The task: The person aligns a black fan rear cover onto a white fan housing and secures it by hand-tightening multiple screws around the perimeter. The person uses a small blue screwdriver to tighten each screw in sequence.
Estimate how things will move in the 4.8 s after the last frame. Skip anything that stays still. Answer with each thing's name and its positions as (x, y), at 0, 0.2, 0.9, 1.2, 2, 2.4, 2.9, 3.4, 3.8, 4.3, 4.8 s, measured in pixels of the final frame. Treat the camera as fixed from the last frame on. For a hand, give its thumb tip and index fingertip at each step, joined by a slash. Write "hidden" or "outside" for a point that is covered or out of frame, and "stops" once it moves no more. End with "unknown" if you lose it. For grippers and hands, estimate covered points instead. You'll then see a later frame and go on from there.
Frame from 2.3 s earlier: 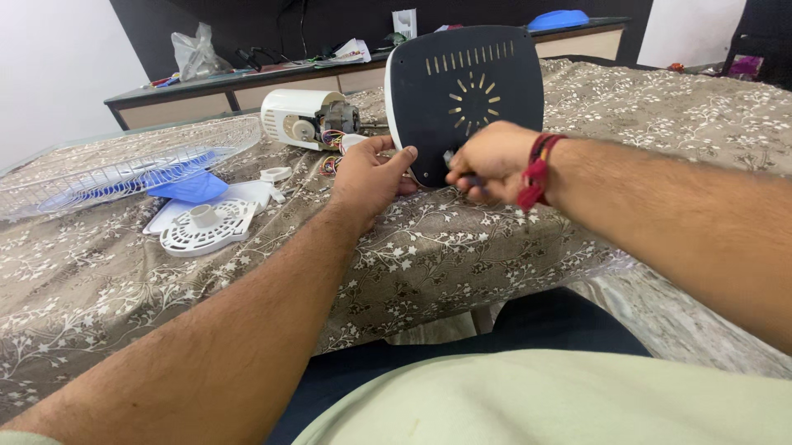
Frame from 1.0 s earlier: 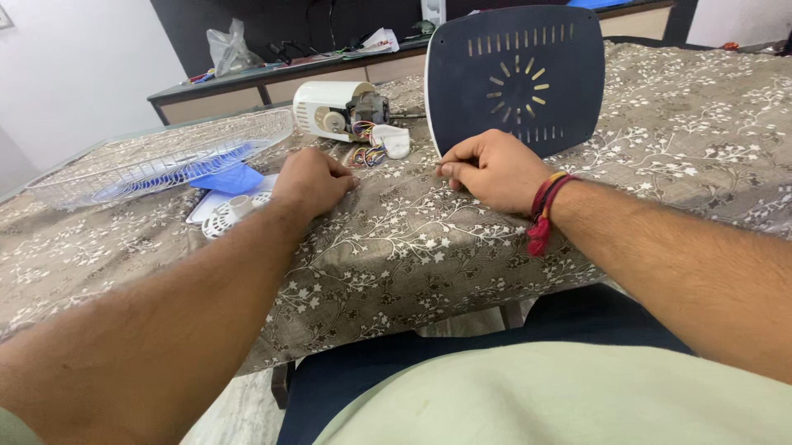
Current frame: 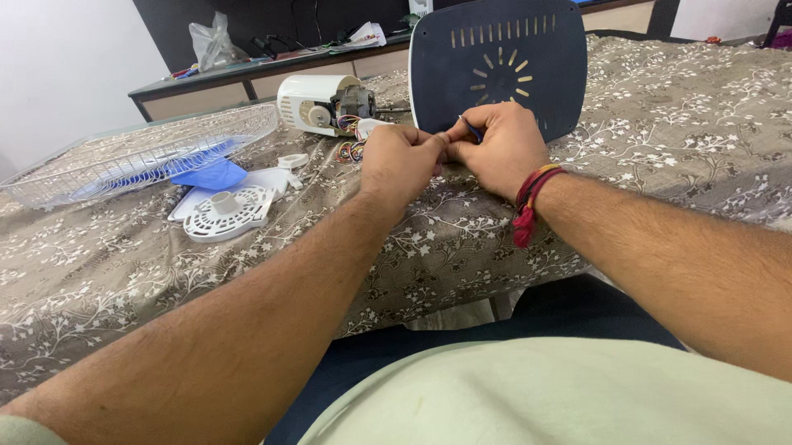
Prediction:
black vented fan cover on white housing: (500, 75) (500, 75) (502, 67) (505, 55) (472, 62) (470, 63) (470, 61) (474, 60) stops
small blue screwdriver: (471, 129) (485, 122) (491, 98) (495, 99) (507, 103) (482, 125) (476, 133) (474, 138) (485, 120) (473, 140) (471, 144)
small silver screw: (443, 140) hidden hidden hidden hidden hidden (446, 157) stops
left hand: (445, 139)/(443, 151) (417, 119)/(414, 124) (442, 133)/(436, 134) (457, 130)/(425, 110) (435, 150)/(415, 127) (430, 145)/(419, 143) (436, 161)/(418, 135) (436, 160)/(419, 133) (439, 159)/(422, 133) (439, 157)/(422, 131) (437, 157)/(422, 119)
right hand: (447, 150)/(450, 144) (452, 135)/(455, 138) (480, 107)/(477, 119) (485, 95)/(480, 106) (482, 103)/(480, 113) (455, 145)/(455, 145) (452, 158)/(454, 157) (449, 155)/(449, 152) (476, 138)/(463, 137) (473, 144)/(475, 147) (480, 146)/(473, 146)

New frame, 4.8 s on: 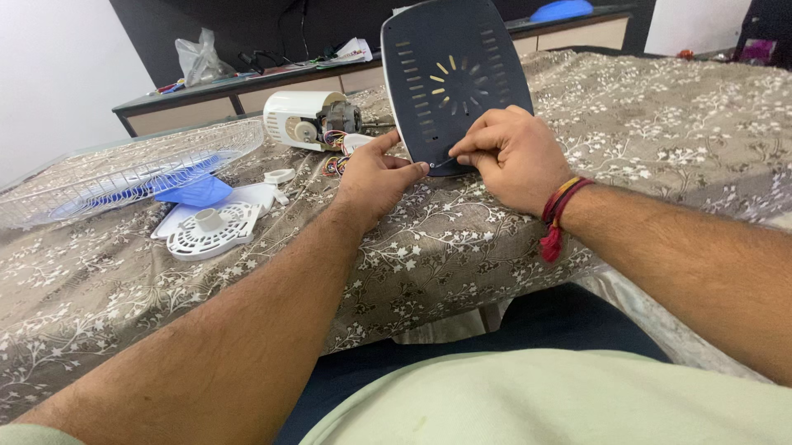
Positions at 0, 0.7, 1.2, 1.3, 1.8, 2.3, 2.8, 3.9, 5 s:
small blue screwdriver: (455, 158) (444, 143) (440, 145) (442, 150) (450, 154) (441, 150) (441, 149) (441, 163) (438, 149)
right hand: (464, 160)/(458, 160) (458, 136)/(446, 140) (453, 143)/(441, 146) (454, 148)/(446, 148) (461, 156)/(455, 157) (451, 152)/(441, 152) (454, 151)/(446, 150) (455, 163)/(450, 163) (451, 147)/(442, 147)

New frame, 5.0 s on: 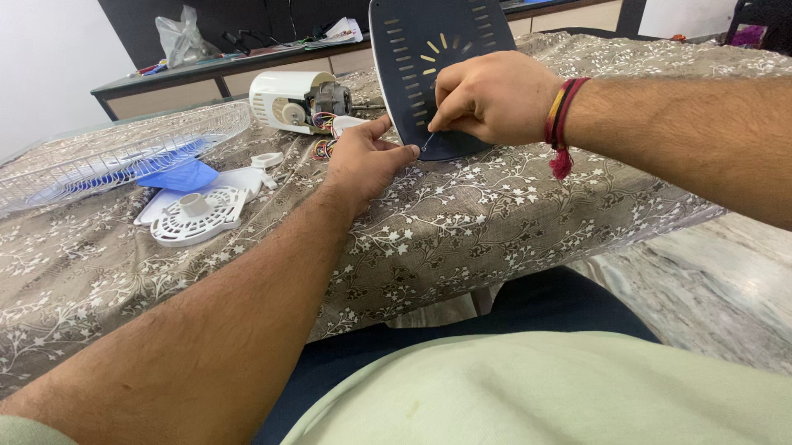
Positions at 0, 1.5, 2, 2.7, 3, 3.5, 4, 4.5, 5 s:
left hand: (416, 155)/(398, 115) (423, 164)/(422, 144) (428, 165)/(422, 146) (427, 162)/(424, 144) (429, 159)/(426, 149) (430, 160)/(422, 148) (433, 160)/(422, 148) (425, 154)/(419, 149) (427, 156)/(419, 141)
right hand: (448, 131)/(439, 131) (456, 140)/(452, 136) (448, 149)/(448, 148) (430, 145)/(435, 144) (446, 135)/(443, 132) (434, 140)/(438, 137) (436, 143)/(430, 134) (438, 142)/(432, 141) (432, 137)/(432, 137)

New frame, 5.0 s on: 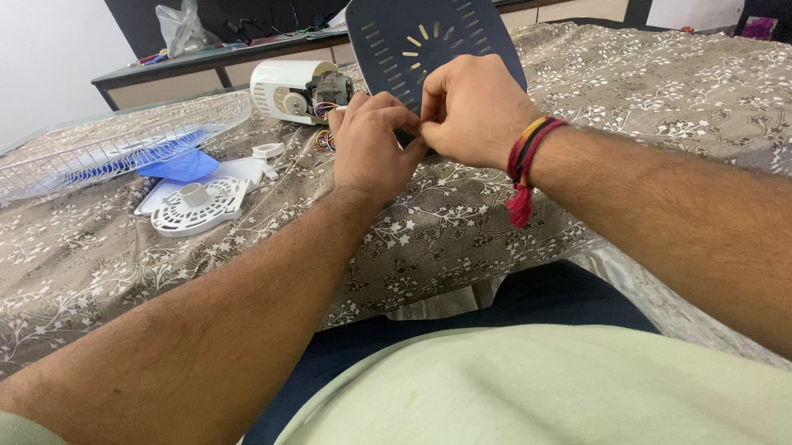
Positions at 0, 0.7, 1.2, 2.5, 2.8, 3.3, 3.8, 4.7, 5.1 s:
black vented fan cover on white housing: (433, 51) (434, 50) (447, 39) (439, 54) (437, 48) (443, 49) (444, 53) stops
small blue screwdriver: hidden hidden hidden (445, 143) (491, 100) (463, 93) (469, 117) (459, 144) (454, 144)
small silver screw: hidden (420, 139) (433, 147) stops
left hand: (427, 145)/(418, 129) (409, 124)/(408, 113) (412, 128)/(396, 110) (418, 126)/(409, 116) (418, 121)/(408, 117) (423, 123)/(409, 126) stops
right hand: (431, 124)/(432, 125) (441, 124)/(435, 123) (454, 144)/(462, 148) (437, 143)/(448, 151) (492, 60)/(454, 112) (458, 68)/(441, 91) (460, 122)/(448, 123) (455, 144)/(445, 145) (458, 129)/(458, 133)

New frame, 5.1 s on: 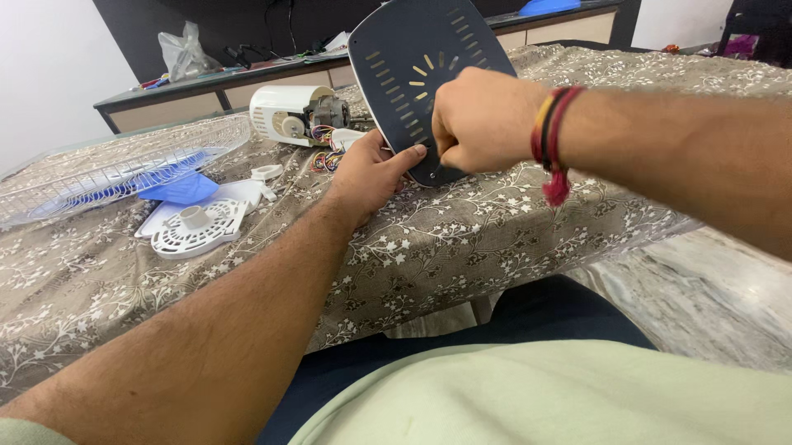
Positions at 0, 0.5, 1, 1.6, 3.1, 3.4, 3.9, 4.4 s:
small blue screwdriver: (453, 167) (447, 166) (442, 165) (443, 175) (448, 168) (452, 175) (440, 162) (449, 203)
right hand: (457, 153)/(457, 157) (446, 157)/(449, 163) (446, 154)/(450, 162) (457, 175)/(465, 190) (456, 175)/(457, 170) (455, 180)/(459, 177) (457, 161)/(457, 160) (435, 188)/(436, 190)

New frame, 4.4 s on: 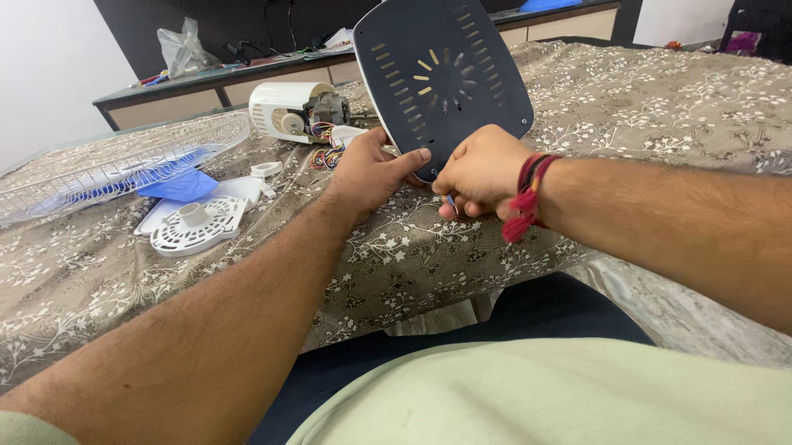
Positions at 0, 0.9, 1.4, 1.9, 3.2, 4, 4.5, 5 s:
small blue screwdriver: (450, 201) (450, 166) (447, 164) (443, 161) (446, 172) (443, 159) (443, 161) (442, 174)
right hand: (436, 186)/(438, 188) (461, 170)/(460, 169) (434, 180)/(438, 185) (457, 154)/(452, 160) (458, 177)/(452, 170) (459, 152)/(452, 156) (462, 153)/(454, 159) (455, 184)/(450, 182)

